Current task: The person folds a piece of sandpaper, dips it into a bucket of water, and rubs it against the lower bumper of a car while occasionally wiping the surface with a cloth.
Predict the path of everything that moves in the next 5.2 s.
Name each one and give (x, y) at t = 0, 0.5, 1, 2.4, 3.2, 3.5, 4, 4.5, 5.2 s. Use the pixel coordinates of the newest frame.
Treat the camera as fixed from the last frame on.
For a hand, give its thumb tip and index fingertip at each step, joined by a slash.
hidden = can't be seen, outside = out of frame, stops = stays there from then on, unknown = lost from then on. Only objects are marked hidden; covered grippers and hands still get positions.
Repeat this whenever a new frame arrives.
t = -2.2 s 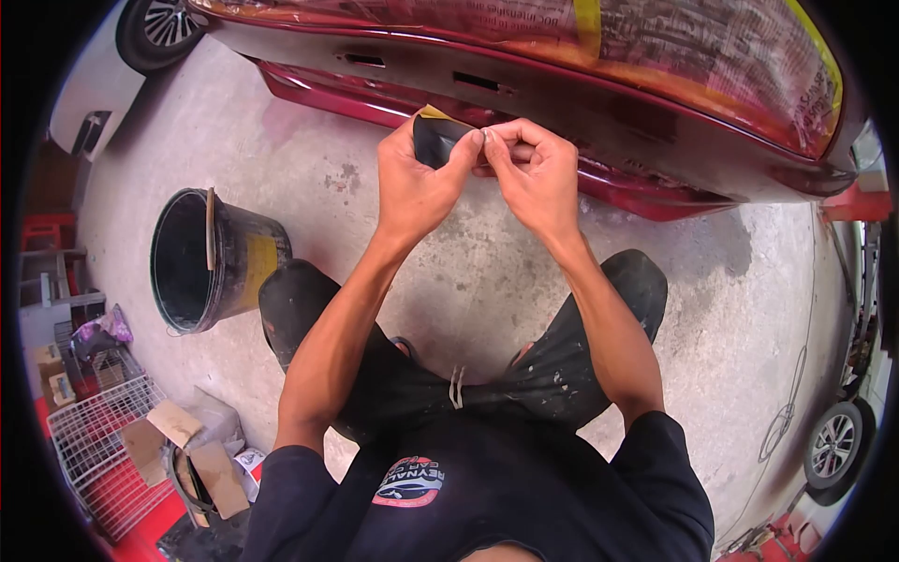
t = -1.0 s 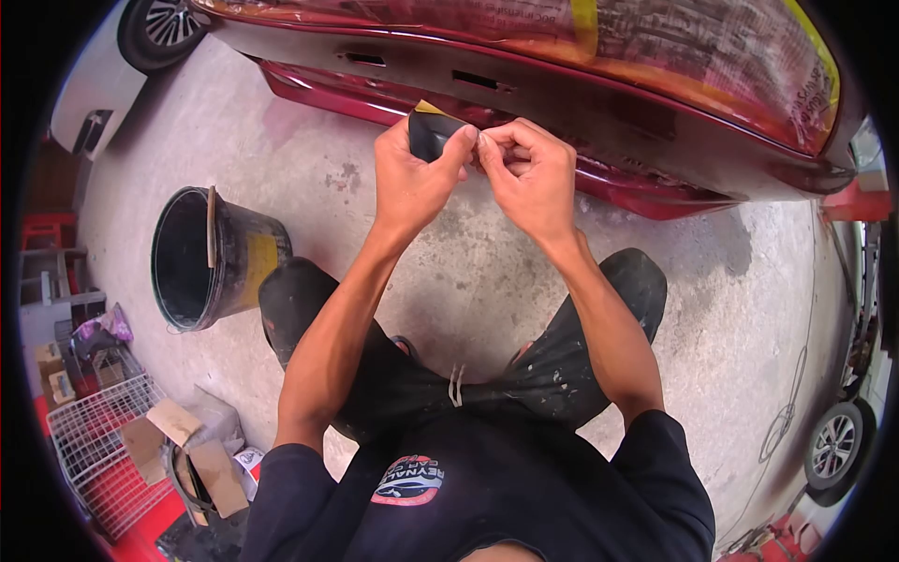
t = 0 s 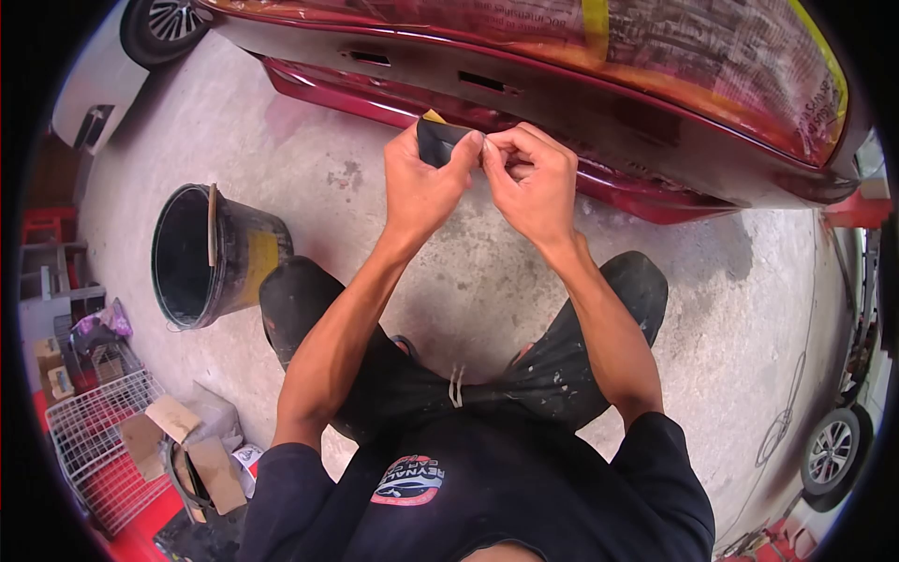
dark gray sandpaper with yellow backing: (440, 139) (418, 126) (436, 136) (456, 156) (466, 155) (459, 154) (458, 156) (457, 156) (443, 140)
left hand: (479, 135)/(474, 145) (457, 120)/(456, 124) (476, 136)/(474, 135) (473, 142)/(475, 133) (476, 146)/(481, 135) (475, 138)/(477, 131) (481, 141)/(481, 135) stops

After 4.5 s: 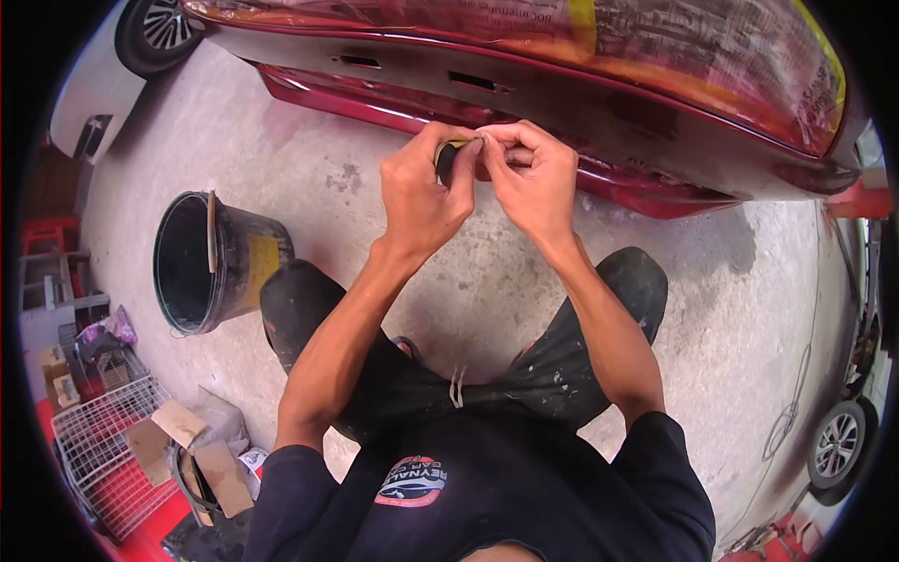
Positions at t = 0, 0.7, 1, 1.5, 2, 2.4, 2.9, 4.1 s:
dark gray sandpaper with yellow backing: (448, 156) (433, 141) (436, 140) (438, 141) (436, 143) (438, 145) (424, 141) (424, 145)
right hand: (481, 139)/(479, 136) (472, 144)/(466, 141) (473, 147)/(470, 149) (472, 151)/(467, 151) (469, 153)/(463, 158) (469, 160)/(462, 163) (463, 150)/(454, 151) (459, 157)/(452, 160)

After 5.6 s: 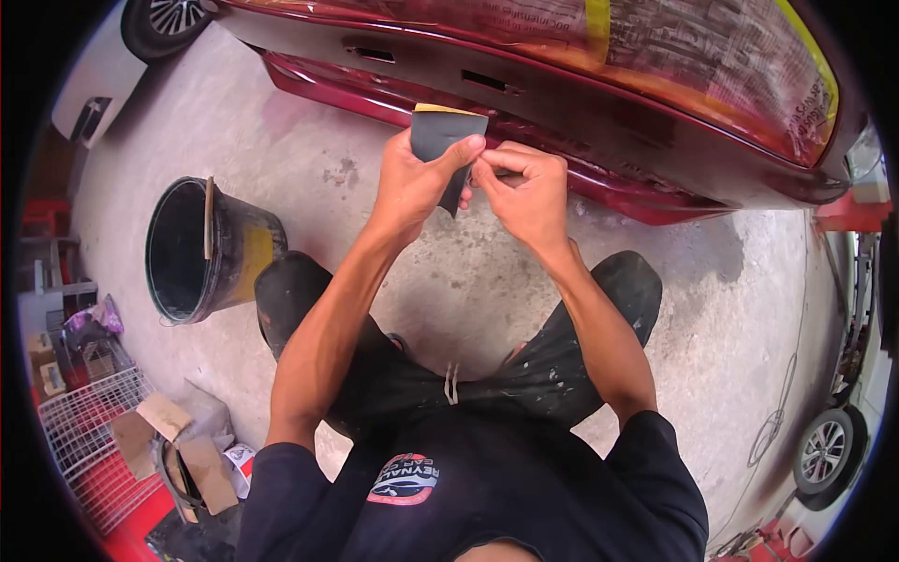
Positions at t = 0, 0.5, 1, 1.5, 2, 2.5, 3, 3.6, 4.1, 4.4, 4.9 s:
dark gray sandpaper with yellow backing: (444, 139) (400, 128) (459, 124) (149, 175) (170, 153) (185, 140) (335, 95) (318, 88) (321, 89) (341, 99) (338, 93)
left hand: (484, 136)/(471, 143) (414, 102)/(412, 112) (465, 134)/(446, 85) (148, 174)/(159, 149) (232, 254)/(232, 249) (185, 127)/(190, 133) (349, 112)/(320, 89) (329, 105)/(304, 86) (332, 104)/(308, 83) (348, 118)/(327, 93) (340, 111)/(326, 83)
right hand: (474, 162)/(466, 156) (469, 146)/(463, 134) (476, 129)/(478, 146) (374, 225)/(364, 206) (372, 230)/(373, 218) (340, 274)/(341, 267) (416, 270)/(404, 249) (408, 236)/(412, 235) (401, 238)/(409, 231) (387, 273)/(387, 255) (409, 273)/(414, 257)

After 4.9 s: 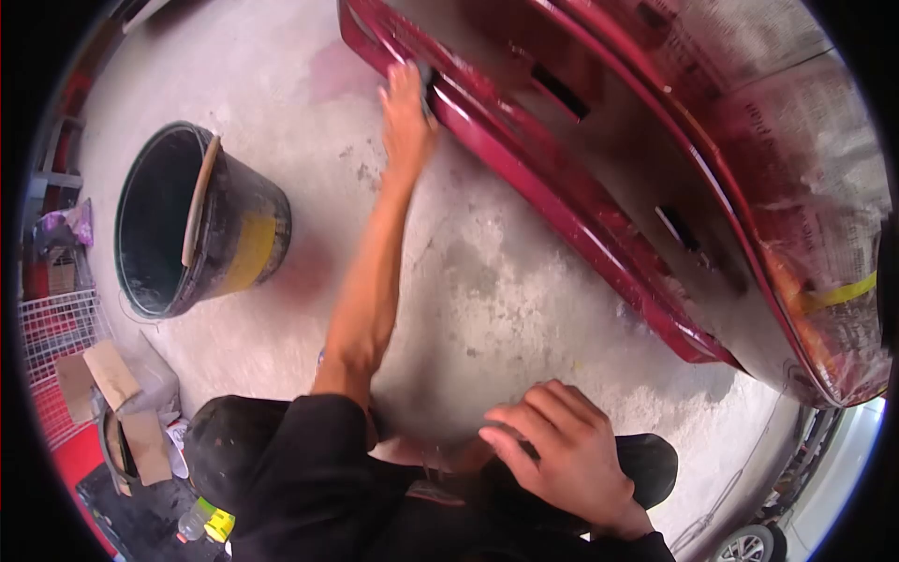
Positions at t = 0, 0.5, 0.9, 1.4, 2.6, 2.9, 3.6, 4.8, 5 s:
dark gray sandpaper with yellow backing: (426, 84) (419, 77) (442, 96) (408, 69) (377, 37) (357, 24) (364, 32) (354, 16) (378, 29)
left hand: (418, 108)/(416, 64) (444, 91)/(405, 67) (455, 111)/(430, 79) (420, 81)/(394, 58) (380, 47)/(366, 34) (360, 34)/(353, 24) (369, 37)/(358, 25) (350, 21)/(353, 11) (367, 36)/(361, 24)
right hand: (488, 436)/(501, 420) (498, 455)/(511, 442) (503, 455)/(520, 436) (492, 428)/(509, 410) (510, 389)/(529, 372) (511, 369)/(527, 350) (513, 367)/(527, 348) (504, 387)/(518, 373) (511, 395)/(523, 382)

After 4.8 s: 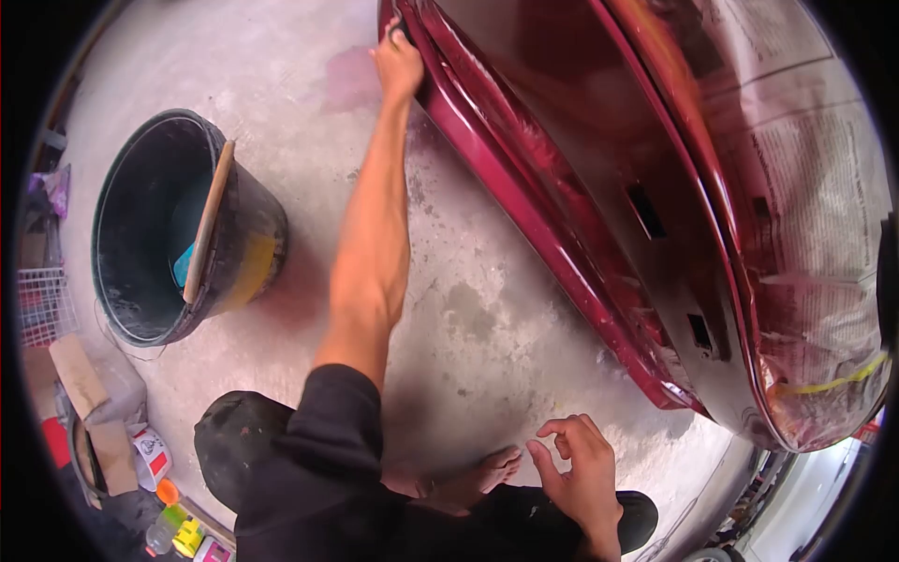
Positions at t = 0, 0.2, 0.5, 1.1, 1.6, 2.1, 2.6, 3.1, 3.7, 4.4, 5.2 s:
dark gray sandpaper with yellow backing: (402, 30) (427, 53) (418, 55) (411, 49) (426, 74) (415, 50) (405, 40) (434, 78) (434, 70) (421, 55) (400, 32)
left hand: (398, 35)/(400, 23) (415, 58)/(409, 42) (417, 62)/(408, 48) (422, 64)/(401, 42) (429, 74)/(417, 58) (413, 52)/(406, 33) (406, 46)/(399, 29) (434, 90)/(425, 65) (433, 86)/(418, 58) (418, 63)/(410, 41) (402, 35)/(397, 22)
right hand: (532, 446)/(546, 436) (537, 453)/(550, 443) (537, 465)/(552, 455) (539, 473)/(557, 464) (546, 465)/(562, 456) (549, 452)/(563, 450) (546, 445)/(560, 448) (551, 471)/(571, 471) (563, 487)/(581, 487) (552, 461)/(568, 466) (539, 437)/(550, 445)

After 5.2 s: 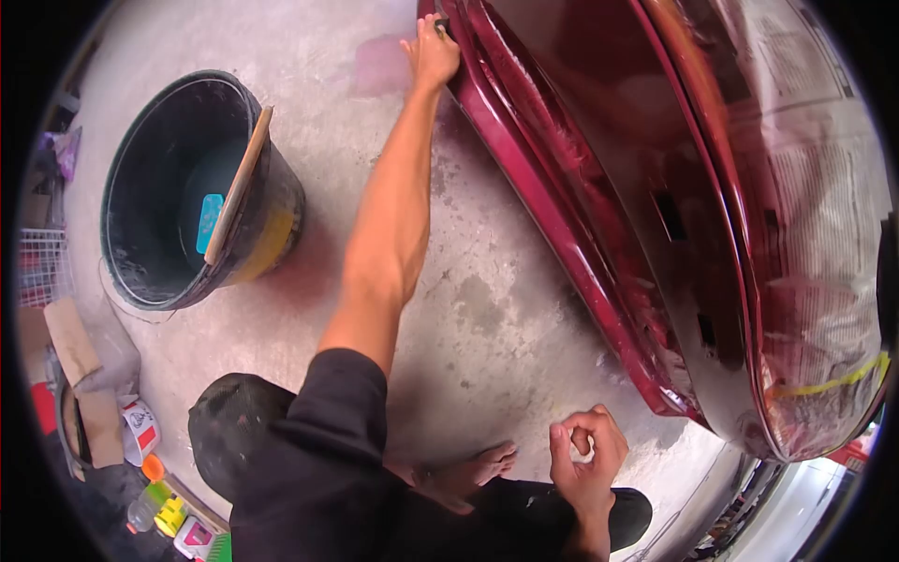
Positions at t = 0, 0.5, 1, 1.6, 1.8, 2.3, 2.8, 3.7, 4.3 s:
dark gray sandpaper with yellow backing: (441, 25) (452, 50) (498, 114) (504, 128) (522, 157) (499, 128) (478, 88) (500, 119) (485, 98)
left hand: (443, 28)/(438, 15) (458, 69)/(439, 35) (492, 141)/(485, 96) (488, 145)/(497, 109) (507, 175)/(510, 140) (483, 142)/(483, 105) (468, 108)/(465, 71) (491, 140)/(487, 104) (480, 121)/(479, 91)
right hand: (555, 424)/(566, 431) (554, 450)/(571, 455) (557, 473)/(580, 474) (572, 503)/(596, 503) unknown

